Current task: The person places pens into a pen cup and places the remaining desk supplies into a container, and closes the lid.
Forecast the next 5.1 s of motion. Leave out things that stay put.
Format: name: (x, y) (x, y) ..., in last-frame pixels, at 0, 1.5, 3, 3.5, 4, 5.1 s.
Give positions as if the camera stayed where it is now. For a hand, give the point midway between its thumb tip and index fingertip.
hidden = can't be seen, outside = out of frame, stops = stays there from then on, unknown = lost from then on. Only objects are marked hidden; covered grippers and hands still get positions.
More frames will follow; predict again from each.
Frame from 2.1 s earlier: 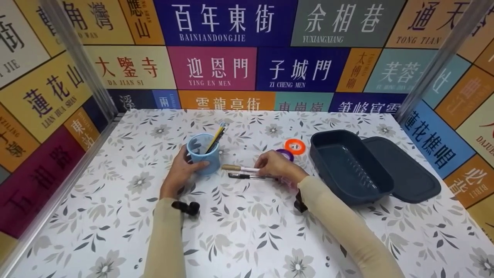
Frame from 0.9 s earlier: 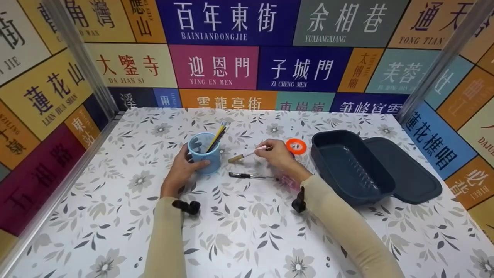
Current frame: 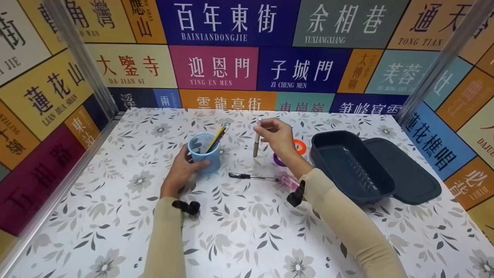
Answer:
white pen with tan cap: (257, 139) (234, 126) (215, 143) stops
right hand: (261, 123) (251, 107) (237, 126) (247, 136) (253, 149) (256, 169)

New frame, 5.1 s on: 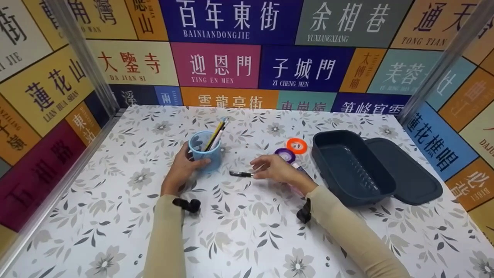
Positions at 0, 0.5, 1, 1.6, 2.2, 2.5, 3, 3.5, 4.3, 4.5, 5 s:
black gel pen: (252, 175) (252, 176) (252, 175) (252, 174) (249, 165) (253, 159) (255, 146) (248, 133) (236, 120) stops
right hand: (257, 167) (257, 169) (262, 171) (262, 173) (258, 160) (259, 149) (263, 131) (260, 112) (247, 98) (245, 97) (247, 101)

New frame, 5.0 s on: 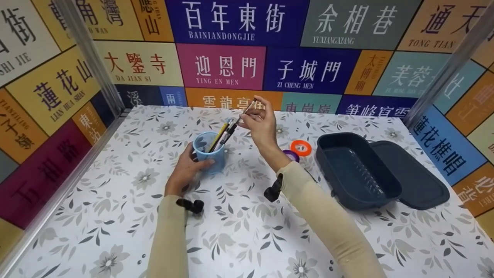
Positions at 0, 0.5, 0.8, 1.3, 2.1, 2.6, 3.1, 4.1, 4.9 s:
black gel pen: (237, 123) (230, 127) (227, 131) (221, 137) stops
left hand: (214, 146) (213, 147) (214, 146) (214, 146) (213, 147) (214, 147) (209, 148) (189, 133) (216, 122)
right hand: (252, 103) (245, 109) (240, 113) (234, 121) (234, 130) (241, 134) (260, 133) (343, 138) (385, 138)

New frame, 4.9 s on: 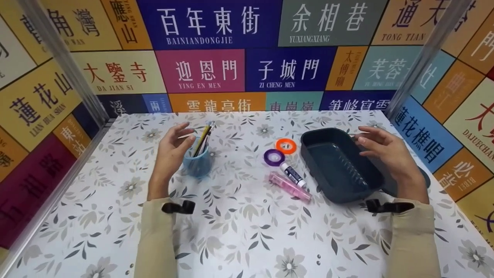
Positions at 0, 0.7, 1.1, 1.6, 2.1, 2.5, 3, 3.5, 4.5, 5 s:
pink glue tube: (289, 188) (289, 188) (289, 188) (289, 188) (289, 188) (289, 188) (289, 188) (291, 187) (280, 184) (286, 182)
left hand: (197, 126) (234, 133) (252, 143) (267, 159) (272, 164) (276, 167) (283, 173) (282, 176) (277, 161) (285, 156)
right hand: (362, 131) (378, 139) (378, 148) (374, 156) stops

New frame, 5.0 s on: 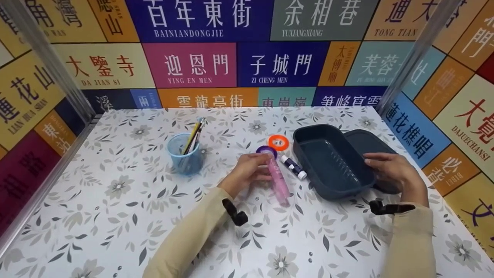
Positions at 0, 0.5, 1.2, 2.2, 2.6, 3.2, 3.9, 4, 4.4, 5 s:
pink glue tube: (278, 179) (303, 169) (323, 159) (328, 169) (334, 173) stops
left hand: (277, 153) (306, 144) (323, 136) (330, 147) (312, 134) (283, 139) (287, 151) (287, 152) (289, 154) (295, 156)

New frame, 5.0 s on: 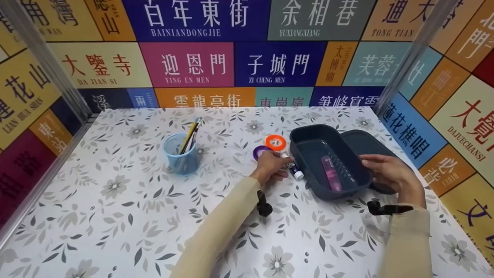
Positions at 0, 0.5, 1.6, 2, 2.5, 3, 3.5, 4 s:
navy and white glue stick: (293, 167) (294, 167) (290, 177) (287, 177) (284, 180) (280, 184) (281, 172) (298, 162)
left hand: (292, 156) (295, 157) (298, 164) (297, 164) (296, 168) (295, 170) (293, 159) (310, 149)

